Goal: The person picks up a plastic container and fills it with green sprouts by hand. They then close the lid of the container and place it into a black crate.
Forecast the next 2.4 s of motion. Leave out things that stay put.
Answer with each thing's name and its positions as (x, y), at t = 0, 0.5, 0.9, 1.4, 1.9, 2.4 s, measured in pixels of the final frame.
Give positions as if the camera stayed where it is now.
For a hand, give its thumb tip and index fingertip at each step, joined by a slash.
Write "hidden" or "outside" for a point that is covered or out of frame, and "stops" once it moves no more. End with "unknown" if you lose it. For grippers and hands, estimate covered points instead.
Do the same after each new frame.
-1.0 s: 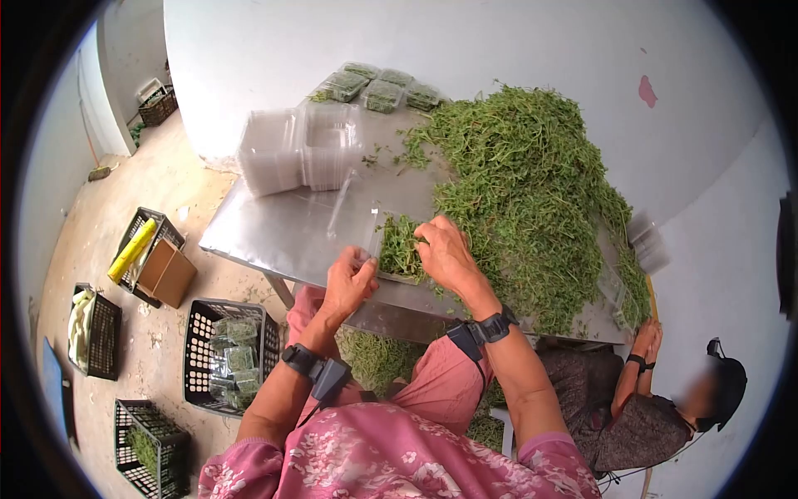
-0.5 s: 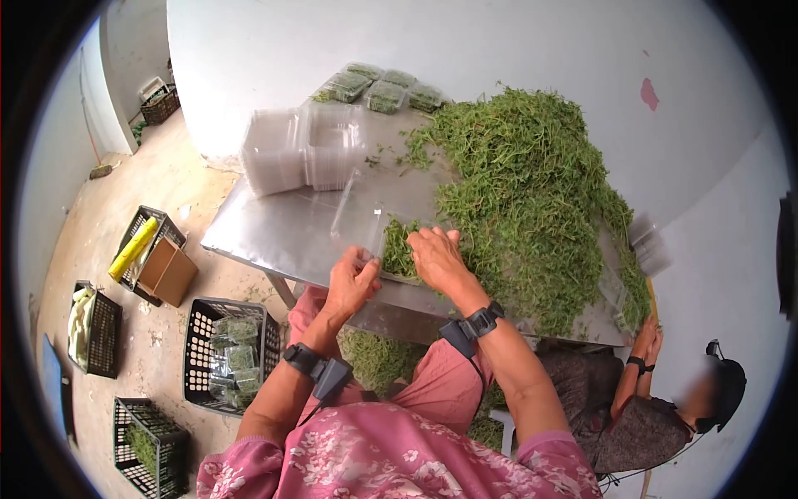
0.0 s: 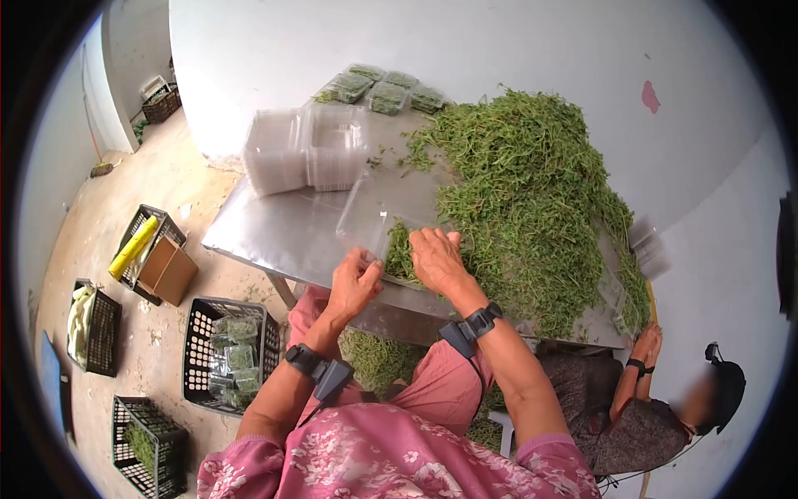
clear plastic clamshell container: (384, 241) (389, 238) (393, 238) (404, 240) stops
left hand: (378, 262)/(374, 267) (382, 262)/(373, 261) (389, 253)/(377, 241) stops

